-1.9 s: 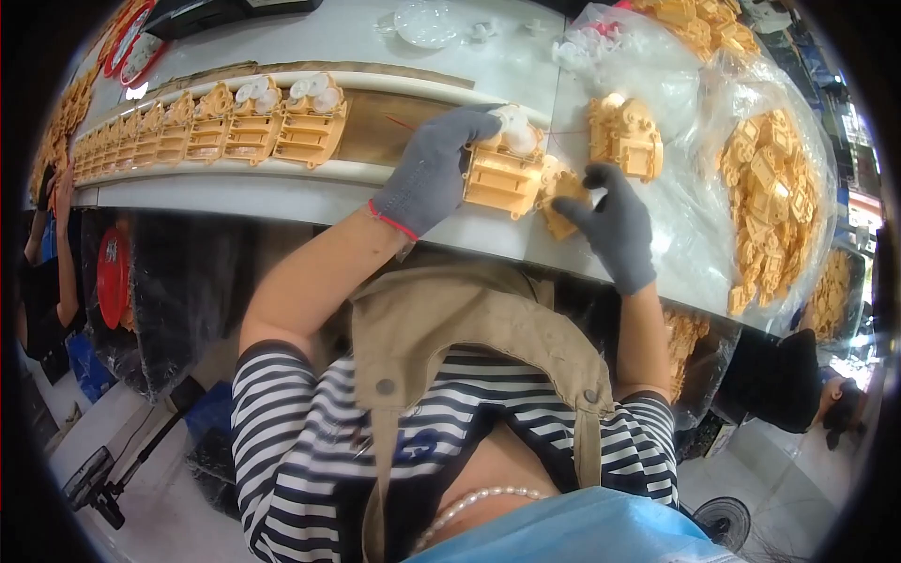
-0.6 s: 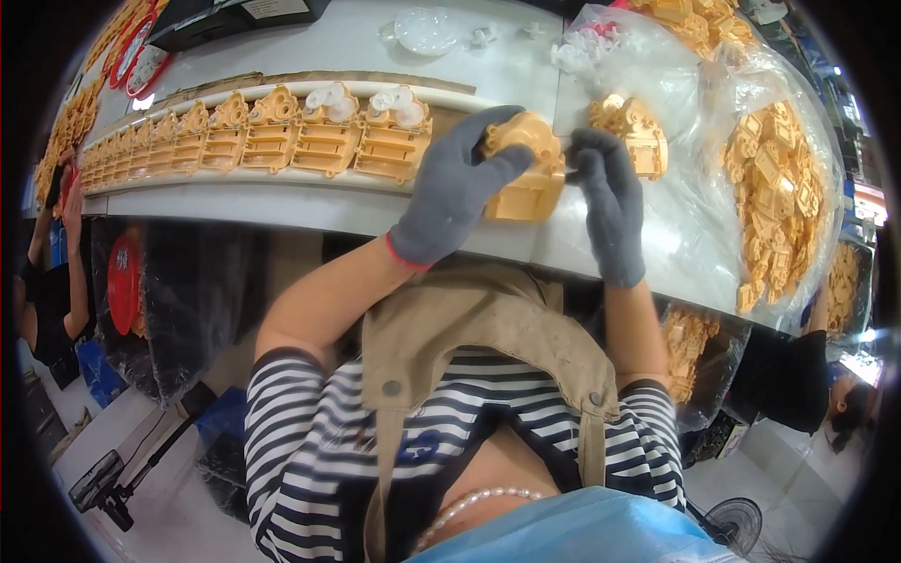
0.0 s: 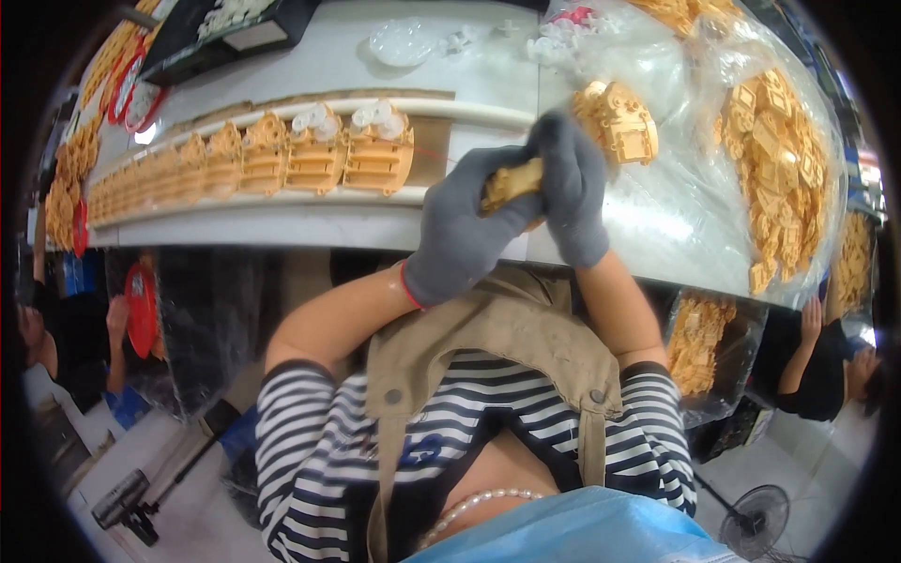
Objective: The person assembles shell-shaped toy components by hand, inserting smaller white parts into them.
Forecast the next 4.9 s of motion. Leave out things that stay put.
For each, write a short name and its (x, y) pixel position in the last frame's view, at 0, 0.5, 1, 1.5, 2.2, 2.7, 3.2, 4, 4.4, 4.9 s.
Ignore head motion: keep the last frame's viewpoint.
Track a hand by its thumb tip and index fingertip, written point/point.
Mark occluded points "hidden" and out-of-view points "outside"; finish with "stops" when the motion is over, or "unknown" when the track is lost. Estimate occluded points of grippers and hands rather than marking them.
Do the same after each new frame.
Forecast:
orange shell base with white gears: (512, 190) (513, 200) (548, 210) (616, 144) hidden hidden hidden hidden hidden hidden
orange shell cover: (512, 180) (514, 188) (549, 200) (619, 130) hidden hidden hidden hidden hidden hidden
stacked assembled orange shells: (617, 122) (617, 122) (617, 122) (623, 147) outside hidden hidden hidden hidden hidden
large clear plastic bag: (732, 63) (732, 63) (732, 63) (732, 63) (732, 63) (732, 63) (807, 74) (822, 109) (815, 130) (798, 160)
left hand: (535, 209)/(523, 156) (507, 222)/(511, 155) (554, 211)/(560, 179) (633, 138)/(608, 103) (683, 5)/outside (646, 18)/outside (662, 14)/outside (699, 82)/(706, 46) (721, 97)/(721, 86) (715, 73)/(698, 49)
right hand: (571, 113)/(534, 138) (505, 241)/(537, 162) (546, 231)/(574, 177) (636, 148)/(623, 124) outside (677, 6)/outside (734, 25)/(768, 23) (827, 138)/(825, 132) (836, 186)/(839, 181) (826, 247)/(829, 241)

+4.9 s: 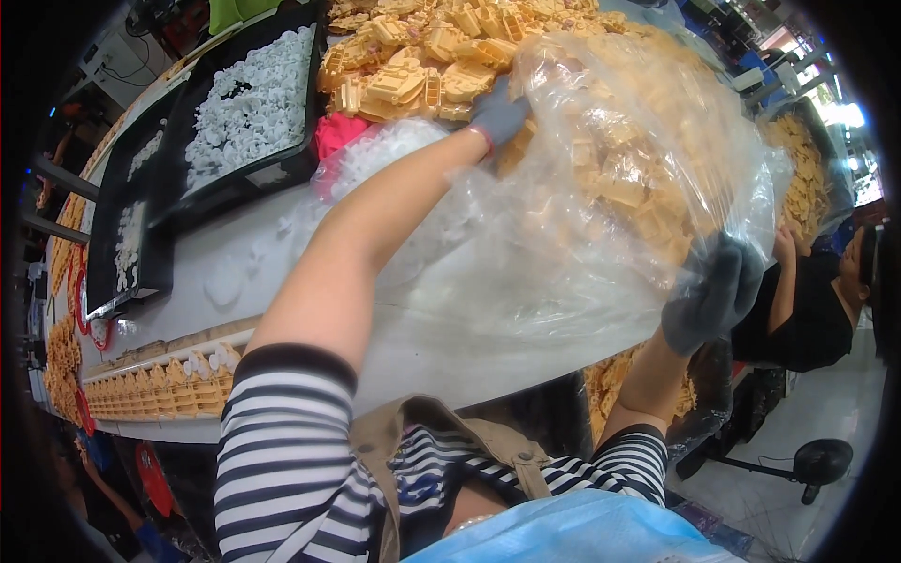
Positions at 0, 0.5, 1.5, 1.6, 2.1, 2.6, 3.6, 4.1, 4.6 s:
large clear plastic bag: (641, 162) (649, 187) (692, 291) (691, 273) (700, 307) (534, 243) (371, 260) stops
loose orange shell covers: hidden hidden (652, 342) (651, 338) (665, 332) (623, 274) hidden hidden hidden
orange shell base with white gears: (253, 362) (253, 362) (253, 362) (253, 362) (253, 362) (253, 362) (253, 362) (308, 344) (328, 329)
orange shell base with white gears: (197, 412) (197, 412) (197, 412) (197, 412) (197, 412) (197, 412) (197, 412) (228, 387) (230, 382)
left hand: (532, 102)/(511, 83) (516, 69)/(522, 65) (546, 174)/(563, 161) (523, 147)/(542, 145) (477, 156)/(518, 157) (377, 104)/(393, 141) (237, 403)/(204, 379) (299, 411)/(282, 378) (311, 408)/(288, 373)
right hand: (723, 255)/(727, 240) (627, 287)/(641, 278) (645, 341)/(647, 342) (639, 339)/(643, 342) (662, 337)/(665, 341) (627, 277)/(643, 270) (341, 371)/(332, 358) (613, 255)/(622, 240) (640, 269)/(645, 253)

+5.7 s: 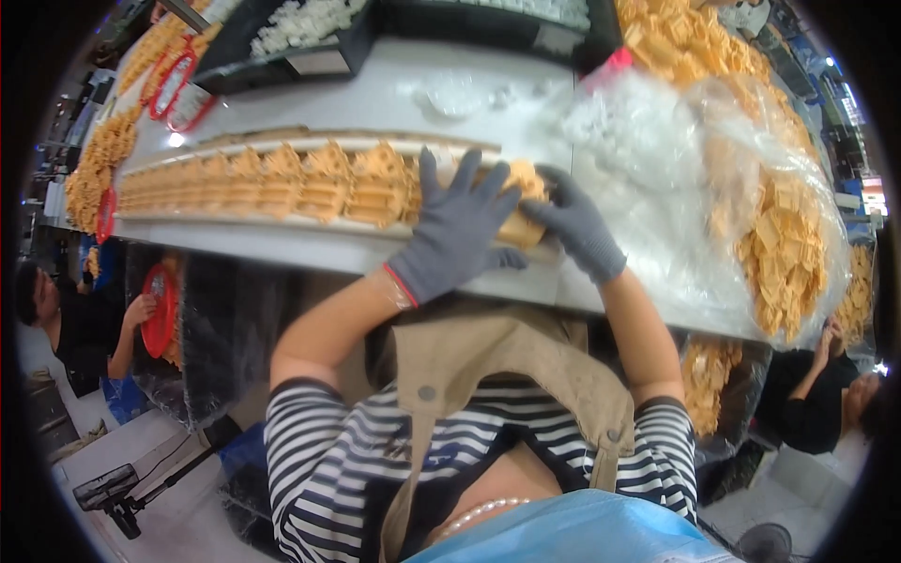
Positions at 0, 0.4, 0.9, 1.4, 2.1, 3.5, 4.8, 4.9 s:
orange shell base with white gears: (521, 222) (544, 241) (572, 248) (543, 223) (585, 258) (640, 230) stops
orange shell cover: (524, 190) (549, 209) (572, 240) (545, 202) (583, 248) (639, 224) stops
orange shell base with white gears: (435, 189) (433, 192) (433, 192) (433, 192) (433, 192) (465, 190) (514, 228) (516, 230)
orange shell cover: hidden hidden hidden hidden hidden (785, 248) (518, 197) (522, 199)
left hand: (521, 252)/(514, 188) (554, 211)/(545, 174) (584, 270)/(587, 216) (525, 194)/(525, 142) (579, 262)/(590, 231) (472, 238)/(479, 212) (508, 194)/(511, 180) (515, 199)/(516, 178)
right hand: (526, 200)/(534, 169) (563, 222)/(568, 177) (610, 187)/(589, 210) (667, 163)/(591, 140) (568, 267)/(594, 232) (789, 248)/(786, 249) (543, 214)/(548, 183) (549, 217)/(551, 184)

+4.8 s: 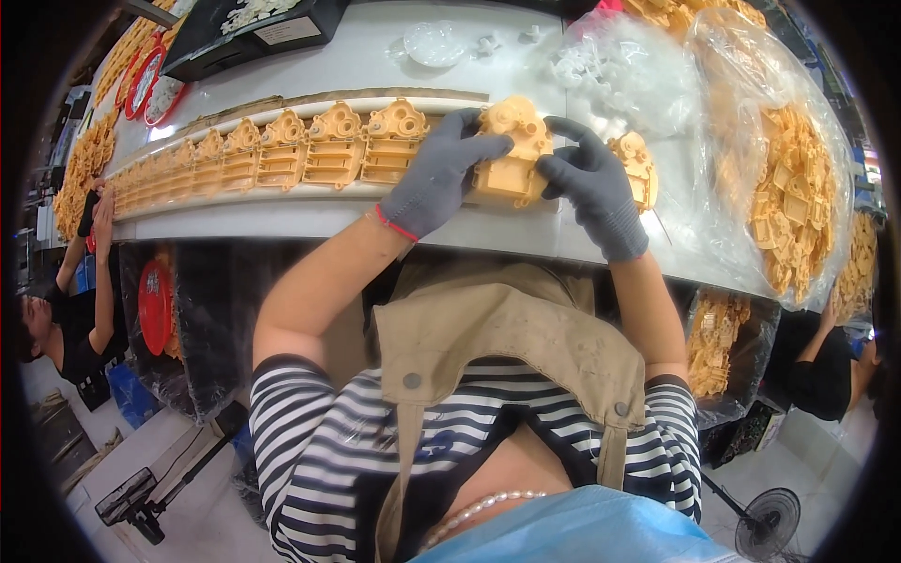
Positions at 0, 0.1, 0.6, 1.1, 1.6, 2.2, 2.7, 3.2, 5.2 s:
orange shell base with white gears: (510, 176) (511, 178) (521, 179) (533, 186) (572, 192) (557, 178) (576, 196) (601, 167) hidden
orange shell cover: (512, 144) (516, 145) (523, 148) (534, 162) (573, 183) (560, 157) (583, 188) (608, 159) hidden
left hand: (501, 139)/(504, 127) (509, 143)/(509, 125) (526, 141)/(525, 120) (543, 156)/(538, 128) (589, 218)/(596, 153) (545, 186)/(539, 96) (576, 216)/(596, 156) (598, 187)/(600, 125) (302, 182)/(294, 167)
right hand: (541, 160)/(544, 129) (547, 162)/(548, 130) (557, 165)/(560, 130) (589, 137)/(586, 112) (627, 122)/(594, 146) (604, 178)/(587, 126) (577, 204)/(610, 178) (625, 161)/(620, 134) (745, 23)/(753, 26)

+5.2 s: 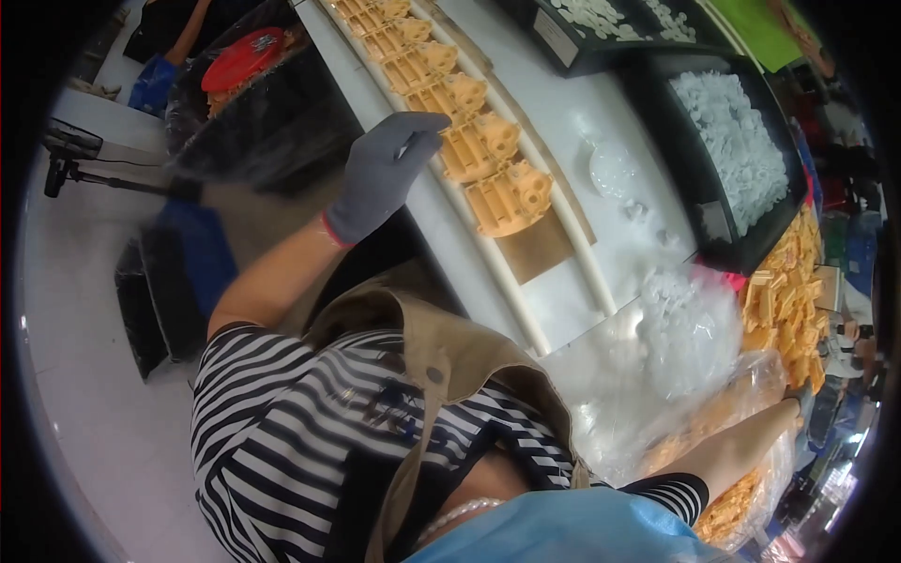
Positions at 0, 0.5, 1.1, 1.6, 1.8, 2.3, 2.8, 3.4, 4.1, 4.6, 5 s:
orange shell base: (508, 198) (508, 198) (509, 189) (579, 295) (565, 299) stops
orange shell base: (479, 148) (479, 148) (479, 148) (540, 246) stops
orange shell base: (446, 101) (446, 101) (446, 101) (510, 194) stops
orange shell base: (420, 65) (420, 65) (420, 65) (478, 143) stops
orange shell base: (397, 37) (397, 37) (397, 37) (446, 99) stops
orange shell base: (377, 14) hidden hidden (418, 62) stops
small white gear: hidden hidden hidden hidden hidden hidden hidden (629, 189) (631, 169) (699, 245) (606, 314)
left hand: (429, 138)/(438, 121) (395, 33)/(385, 10) (425, 11)/outside (430, 25)/outside (429, 23)/outside (415, 16)/outside (417, 50)/(410, 10) (432, 113)/(445, 86) (431, 104)/(444, 80) (450, 120)/(466, 96) (507, 347)/(545, 351)
right hand: (803, 374)/(806, 382) (782, 309)/(801, 302) (482, 225)/(515, 184) (504, 286)/(539, 243) (511, 287)/(555, 246) (610, 292)/(630, 269) (677, 243)/(683, 229) (646, 203)/(643, 201) (633, 181)/(634, 176) (695, 259)/(689, 248) (607, 322)/(615, 313)

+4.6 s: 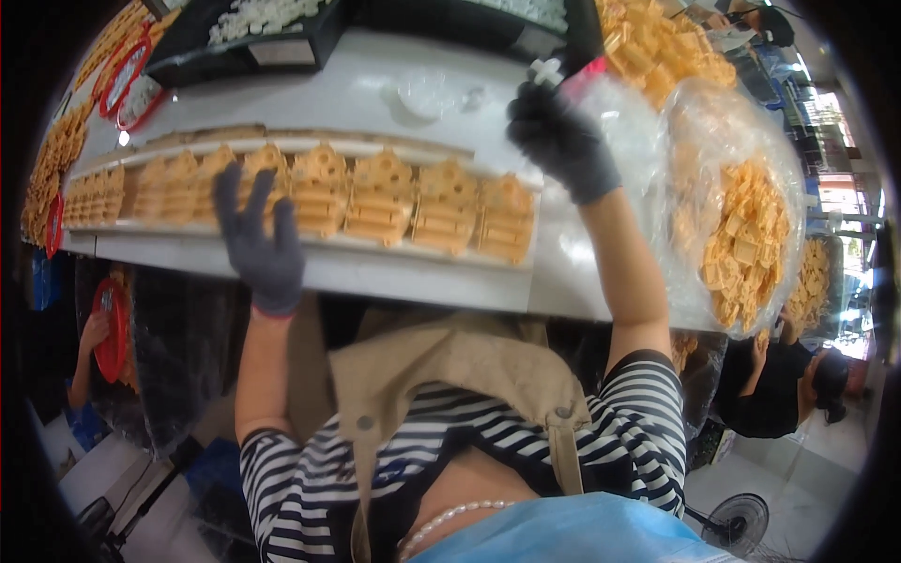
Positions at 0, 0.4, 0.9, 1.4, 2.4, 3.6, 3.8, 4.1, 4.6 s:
small white gear: (545, 73) (536, 190) (516, 196) stops
small white gear: hidden hidden hidden hidden (527, 96) (453, 90) (444, 97) (446, 92) (514, 43)
left hand: (280, 196)/(270, 168) (499, 288)/(526, 261) (498, 290)/(524, 264) (500, 287)/(523, 261) (531, 286)/(544, 246) (416, 245)/(419, 222) (414, 246)/(416, 224) (412, 242)/(416, 220) (435, 271)/(442, 240)
right hand: (552, 85)/(540, 82) (542, 194)/(540, 182) (546, 204)/(526, 191) (548, 158)/(539, 146) (537, 92)/(529, 83) (469, 84)/(460, 80) (461, 87)/(453, 84) (458, 91)/(453, 85) (524, 61)/(508, 58)

